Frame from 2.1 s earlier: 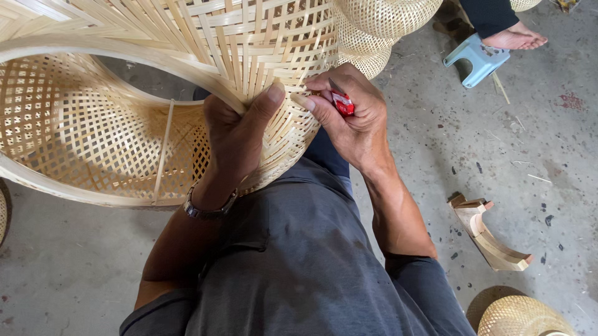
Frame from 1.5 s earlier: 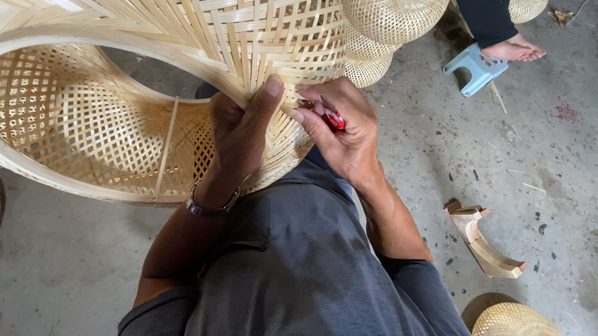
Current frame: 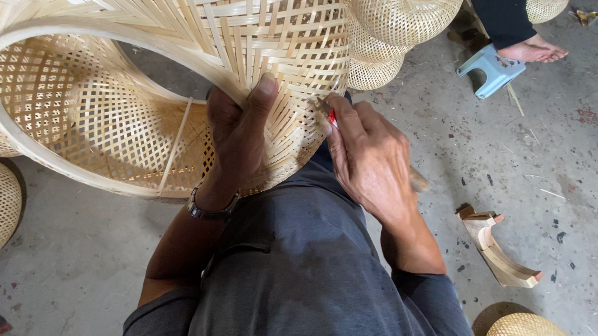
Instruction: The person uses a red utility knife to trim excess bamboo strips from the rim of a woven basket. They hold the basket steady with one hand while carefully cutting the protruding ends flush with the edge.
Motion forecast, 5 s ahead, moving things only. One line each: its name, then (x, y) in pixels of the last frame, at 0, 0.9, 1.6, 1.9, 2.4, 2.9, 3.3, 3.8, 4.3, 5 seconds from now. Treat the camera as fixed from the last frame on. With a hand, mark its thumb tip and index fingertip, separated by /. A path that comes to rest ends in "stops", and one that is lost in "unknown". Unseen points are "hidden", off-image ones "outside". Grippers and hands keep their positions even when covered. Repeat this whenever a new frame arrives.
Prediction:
red utility knife: (333, 118) (345, 107) (325, 101) (324, 100) (335, 108) (333, 104) (338, 99) (354, 108) (364, 111) (358, 119)
left hand: (266, 85)/(275, 93) (273, 86)/(272, 80) (284, 85)/(284, 76) (284, 87)/(288, 86) (290, 89)/(288, 88) (297, 86)/(296, 95) (302, 83)/(303, 88) (297, 80)/(297, 82) (292, 85)/(288, 79) (284, 83)/(285, 87)
right hand: (325, 122)/(331, 100) (339, 110)/(345, 87) (325, 113)/(332, 93) (325, 111)/(336, 90) (337, 118)/(341, 98) (333, 116)/(346, 98) (343, 105)/(358, 100) (350, 105)/(354, 93) (331, 102)/(332, 89) (320, 108)/(318, 97)

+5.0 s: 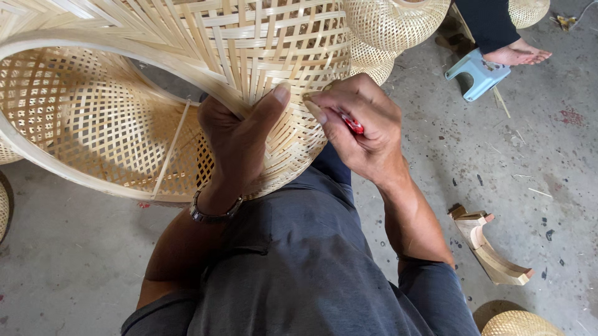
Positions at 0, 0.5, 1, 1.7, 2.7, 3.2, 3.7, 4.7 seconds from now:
large woven bamboo basket: (182, 93) (179, 93) (177, 93) (176, 92) (206, 99) (215, 104) (214, 107) (214, 101)
red utility knife: (353, 124) (330, 125) (328, 128) (356, 129) (379, 147) (348, 155) (348, 149) (368, 155)
left hand: (280, 90)/(281, 93) (257, 80)/(271, 105) (262, 82)/(274, 104) (262, 82)/(267, 109) (303, 101)/(294, 86) (318, 110)/(310, 100) (330, 117)/(323, 99) (314, 110)/(311, 107)
right hand: (316, 114)/(314, 103) (307, 103)/(302, 96) (306, 110)/(301, 94) (323, 102)/(322, 94) (371, 141)/(378, 135) (341, 163)/(347, 153) (347, 160)/(355, 159) (357, 153)/(357, 133)

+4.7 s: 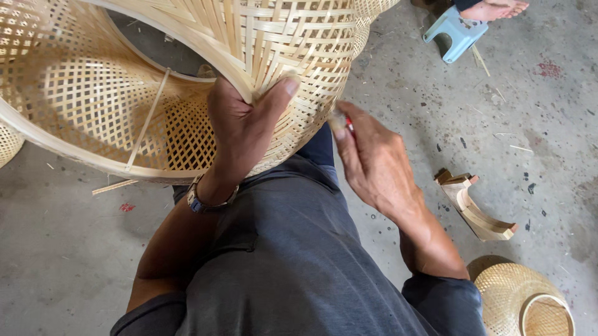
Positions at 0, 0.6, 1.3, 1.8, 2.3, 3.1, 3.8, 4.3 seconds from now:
large woven bamboo basket: (178, 77) (170, 77) (172, 76) (168, 78) stops
red utility knife: (349, 123) (326, 112) (329, 103) (332, 96) (329, 106) (310, 99) (312, 98) (316, 99)
left hand: (287, 79)/(285, 76) (276, 83)/(270, 114) (288, 87)/(276, 127) (284, 85)/(277, 120) (275, 84)/(270, 120) (280, 88)/(288, 93) (289, 87)/(292, 97) (290, 90)/(291, 99)
right hand: (337, 122)/(336, 101) (321, 125)/(330, 97) (330, 120)/(342, 101) (332, 104)/(329, 91) (324, 115)/(330, 93) (311, 113)/(321, 84) stops

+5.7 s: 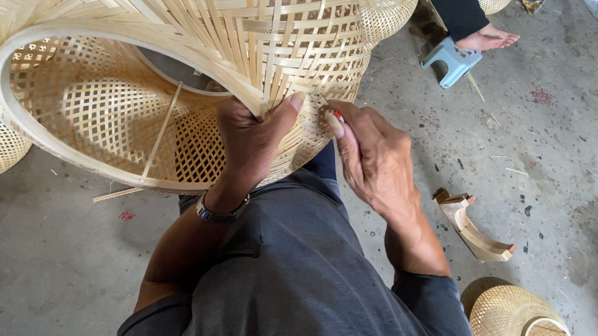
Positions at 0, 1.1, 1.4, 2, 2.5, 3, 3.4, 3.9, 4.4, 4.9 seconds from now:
red utility knife: (337, 116) (329, 109) (337, 117) (331, 115) (331, 110) (361, 95) (351, 97) (376, 96) (377, 102) (353, 107)
left hand: (296, 97)/(296, 111) (294, 99)/(295, 101) (292, 99)/(293, 108) (295, 99)/(298, 109) (298, 96)/(302, 98) (278, 90)/(269, 125) (266, 66)/(269, 44) (263, 89)/(269, 61) (197, 34)/(240, 32) (231, 10)/outside
right hand: (333, 122)/(331, 108) (331, 117)/(339, 107) (338, 125)/(342, 111) (329, 131)/(347, 115) (330, 117)/(339, 100) (363, 102)/(352, 94) (354, 106)/(349, 92) (328, 109)/(376, 40) (331, 117)/(371, 43) (309, 113)/(353, 52)

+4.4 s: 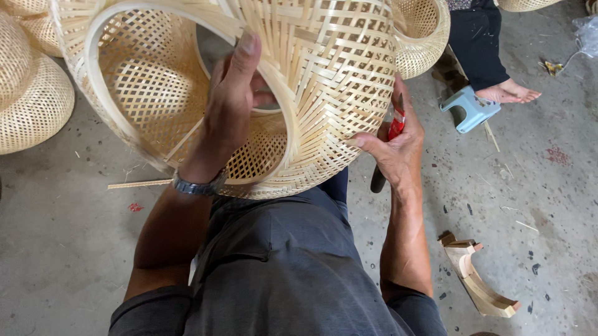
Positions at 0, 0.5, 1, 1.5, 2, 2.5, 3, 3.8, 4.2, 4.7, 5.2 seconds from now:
large woven bamboo basket: (229, 89) (218, 89) (209, 96) (213, 100) (210, 102) (211, 102) (207, 103) (209, 95) (211, 97) stops
red utility knife: (395, 129) (372, 131) (364, 143) (369, 149) (338, 138) (335, 135) (337, 130) (346, 129) (344, 127) (345, 130) (373, 140)
left hand: (244, 49)/(278, 51) (279, 33)/(302, 23) (298, 86)/(302, 64) (301, 94)/(303, 78) (302, 97)/(301, 95) (306, 102)/(306, 103) (309, 103)/(306, 105) (309, 98)/(310, 104) (312, 102)/(308, 111) (310, 106)/(307, 122) (297, 109)/(305, 93)
right hand: (351, 137)/(396, 75) (330, 131)/(377, 80) (327, 141)/(368, 100) (366, 149)/(362, 123) (330, 148)/(344, 123) (332, 144)/(342, 123) (339, 143)/(345, 127) (345, 142)/(354, 123) (346, 144)/(355, 122) (344, 142)/(347, 125) (343, 127)/(357, 108)

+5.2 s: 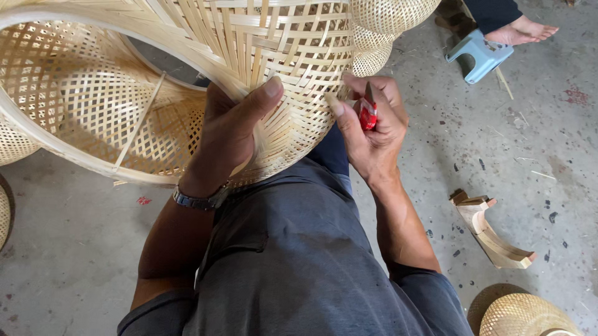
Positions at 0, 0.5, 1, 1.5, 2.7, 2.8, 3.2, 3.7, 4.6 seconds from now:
red utility knife: (367, 114) (352, 115) (349, 116) (351, 109) (326, 120) (321, 120) (326, 119) (329, 119) (344, 114)
left hand: (274, 89)/(284, 69) (268, 87)/(275, 76) (269, 87)/(277, 85) (264, 88)/(269, 70) (277, 95)/(282, 98) (276, 96)/(282, 103) (283, 95)/(287, 112) (290, 98)/(291, 121) (284, 88)/(288, 94)
right hand: (333, 102)/(346, 79) (309, 110)/(317, 88) (306, 112)/(314, 90) (309, 110)/(317, 89) (322, 137)/(333, 99) (322, 139)/(330, 100) (327, 137)/(331, 107) (331, 137)/(339, 105) (342, 124)/(347, 104)

